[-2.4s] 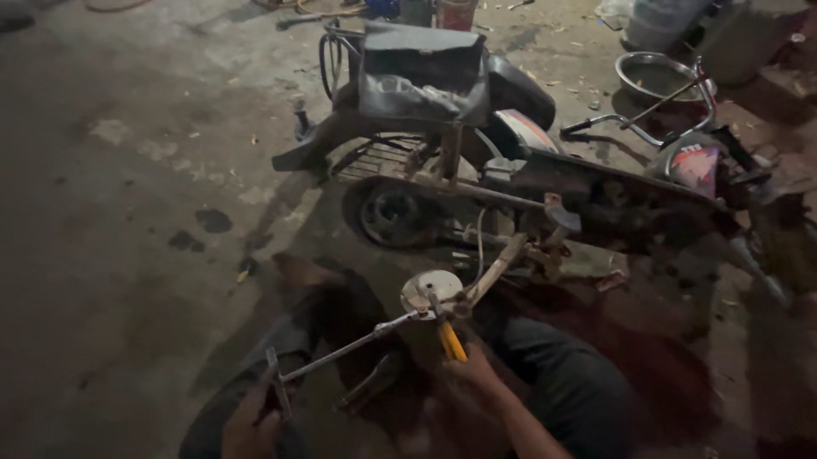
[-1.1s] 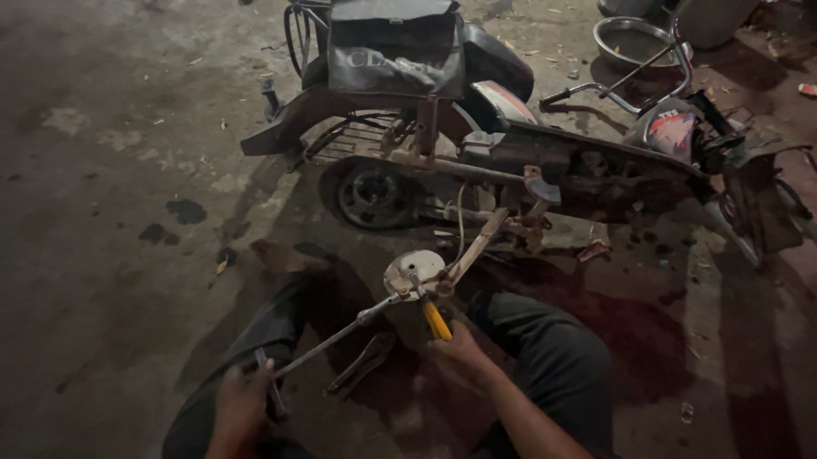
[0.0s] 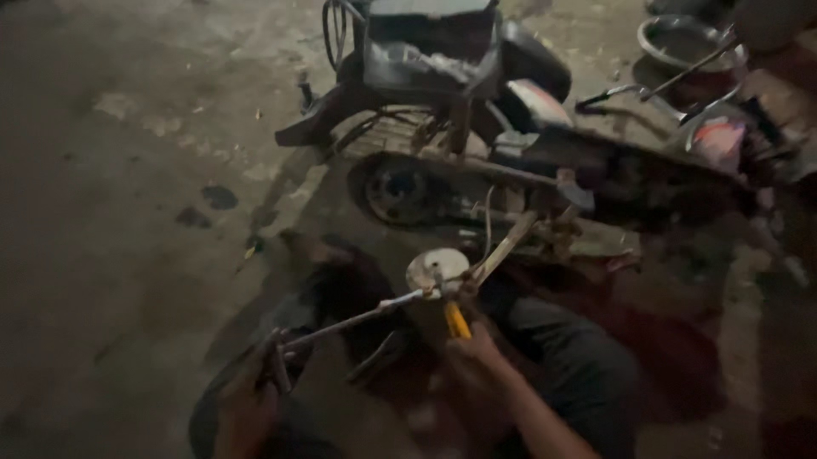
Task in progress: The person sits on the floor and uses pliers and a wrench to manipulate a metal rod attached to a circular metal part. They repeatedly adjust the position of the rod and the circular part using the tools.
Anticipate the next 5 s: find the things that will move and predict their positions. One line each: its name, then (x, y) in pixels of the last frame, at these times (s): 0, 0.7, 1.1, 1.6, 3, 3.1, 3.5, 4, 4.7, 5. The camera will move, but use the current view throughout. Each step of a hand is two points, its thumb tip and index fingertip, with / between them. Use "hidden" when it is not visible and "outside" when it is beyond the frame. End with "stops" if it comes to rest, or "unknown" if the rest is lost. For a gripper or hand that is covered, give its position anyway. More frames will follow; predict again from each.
left hand: (276, 380)/(286, 365) (284, 358)/(275, 359) (273, 369)/(271, 364) (278, 367)/(273, 345) (267, 367)/(272, 361) (274, 374)/(264, 369) (284, 343)/(269, 346) (276, 360)/(271, 335) (283, 347)/(278, 340) (281, 345)/(267, 339)
right hand: (453, 343)/(459, 330) (447, 348)/(451, 338) (446, 347)/(456, 332) (448, 341)/(458, 331) (450, 341)/(454, 319) (451, 338)/(448, 322) (462, 337)/(463, 335) (465, 334)/(466, 333) stops

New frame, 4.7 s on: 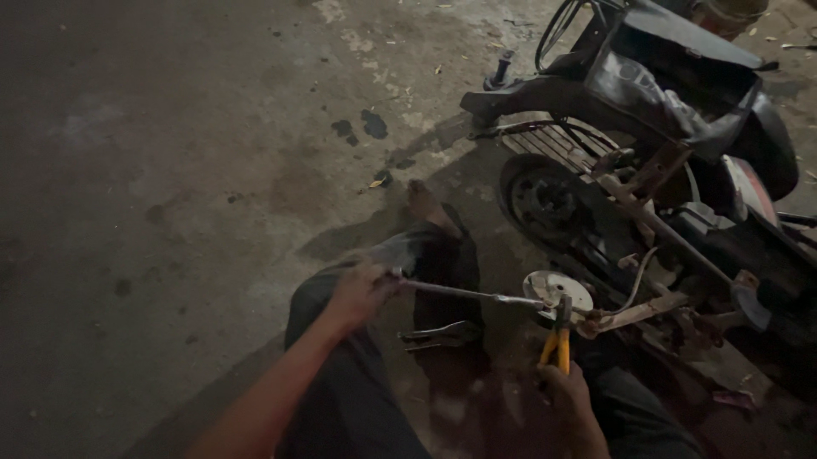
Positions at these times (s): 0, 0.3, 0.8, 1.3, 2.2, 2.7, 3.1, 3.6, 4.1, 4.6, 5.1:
yellow-handled pliers: (559, 342) (561, 336) (559, 340) (562, 342) (540, 338) (549, 345) (552, 341) (558, 339) (558, 333) (544, 328) (550, 329)
left hand: (401, 281)/(397, 272) (401, 278)/(387, 264) (397, 286)/(407, 260) (397, 301)/(404, 270) (386, 331)/(395, 265) (395, 289)/(393, 296) (440, 296)/(410, 248) (409, 311)/(408, 276) (393, 319)/(409, 300) (388, 299)/(406, 280) (395, 292)/(416, 267)
right hand: (544, 366)/(543, 366) (546, 363)/(543, 360) (544, 366)/(541, 364) (540, 365)/(540, 367) (522, 362)/(534, 354) (530, 367)/(530, 368) (530, 361)/(535, 356) (542, 365)/(545, 355) (543, 360)/(548, 350) (529, 358)/(540, 354) (533, 356)/(539, 347)

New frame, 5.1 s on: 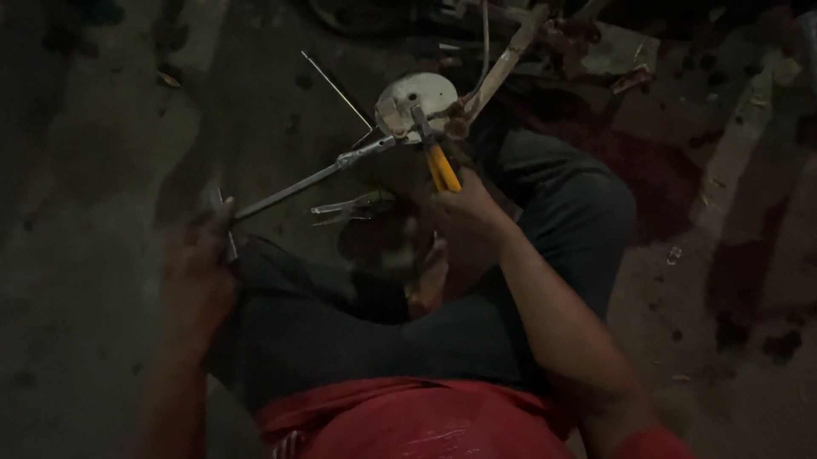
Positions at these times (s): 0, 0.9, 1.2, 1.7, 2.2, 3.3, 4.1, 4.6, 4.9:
metal T-handle socket wrench: (306, 182) (314, 183) (306, 182) (324, 191) (311, 185) (302, 189) (303, 187) (303, 180) (291, 175)
yellow-handled pliers: (437, 157) (436, 159) (436, 157) (436, 163) (439, 165) (424, 164) stops
left hand: (231, 244)/(226, 205) (236, 220)/(230, 224) (224, 247)/(223, 226) (231, 227)/(232, 236) (215, 242)/(213, 211) (232, 241)/(228, 211) (209, 224)/(201, 225) (218, 236)/(209, 203) (230, 224)/(199, 201)
right hand: (433, 195)/(438, 180) (433, 193)/(442, 180) (434, 193)/(443, 182) (432, 197)/(443, 171) (437, 200)/(446, 163) (423, 198)/(440, 183) (424, 202)/(436, 192) (424, 203)/(426, 202) (424, 201)/(434, 201)

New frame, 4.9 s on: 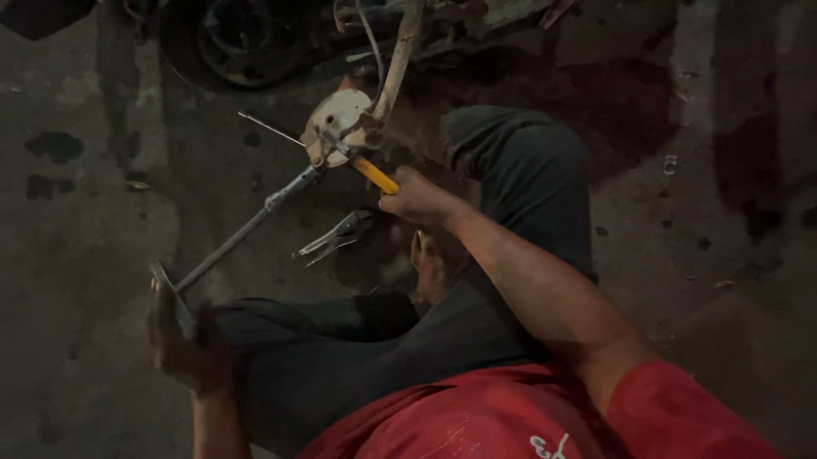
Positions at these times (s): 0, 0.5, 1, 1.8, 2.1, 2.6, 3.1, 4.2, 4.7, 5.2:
metal T-handle socket wrench: (245, 231) (267, 232) (254, 233) (236, 229) (253, 236) (246, 231) (254, 236) (246, 222) (254, 241) (239, 243)
left hand: (207, 297)/(169, 288) (212, 313)/(199, 299) (195, 299)/(200, 285) (184, 295)/(159, 281) (207, 314)/(185, 284) (189, 308)/(178, 291) (197, 320)/(176, 291) (193, 310)/(176, 295) (169, 312)/(154, 310) (199, 305)/(174, 286)

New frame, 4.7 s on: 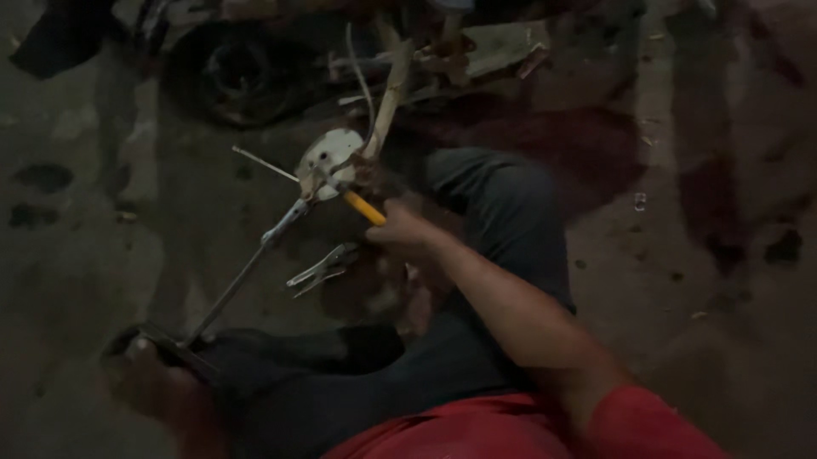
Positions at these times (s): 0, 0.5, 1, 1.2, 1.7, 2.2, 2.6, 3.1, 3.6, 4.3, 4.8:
metal T-handle socket wrench: (248, 269) (236, 270) (251, 261) (253, 257) (255, 264) (245, 262) (252, 253) (265, 263) (251, 259) (252, 260) (263, 264)
left hand: (159, 340)/(143, 339) (193, 331)/(170, 311) (219, 339)/(190, 321) (207, 333)/(189, 311) (214, 338)/(195, 328) (182, 320)/(194, 327) (208, 325)/(168, 312) (186, 327)/(193, 321) (182, 338)/(169, 313) (209, 348)/(193, 316) (192, 317)/(183, 325)

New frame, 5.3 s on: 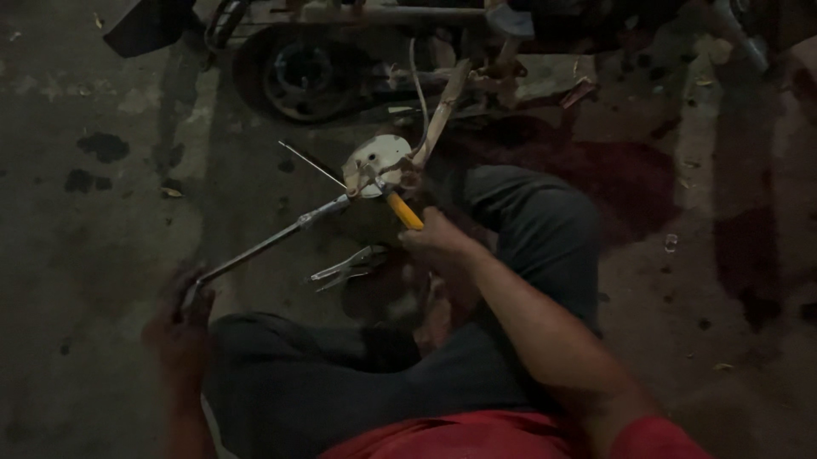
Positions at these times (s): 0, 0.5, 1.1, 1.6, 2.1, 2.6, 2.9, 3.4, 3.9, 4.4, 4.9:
left hand: (206, 285)/(195, 273) (199, 311)/(184, 283) (210, 301)/(201, 292) (212, 301)/(192, 275) (200, 311)/(206, 304) (218, 308)/(198, 291) (207, 314)/(202, 294) (203, 300)/(210, 307) (210, 315)/(200, 288) (210, 298)/(215, 291) (206, 295)/(199, 280)

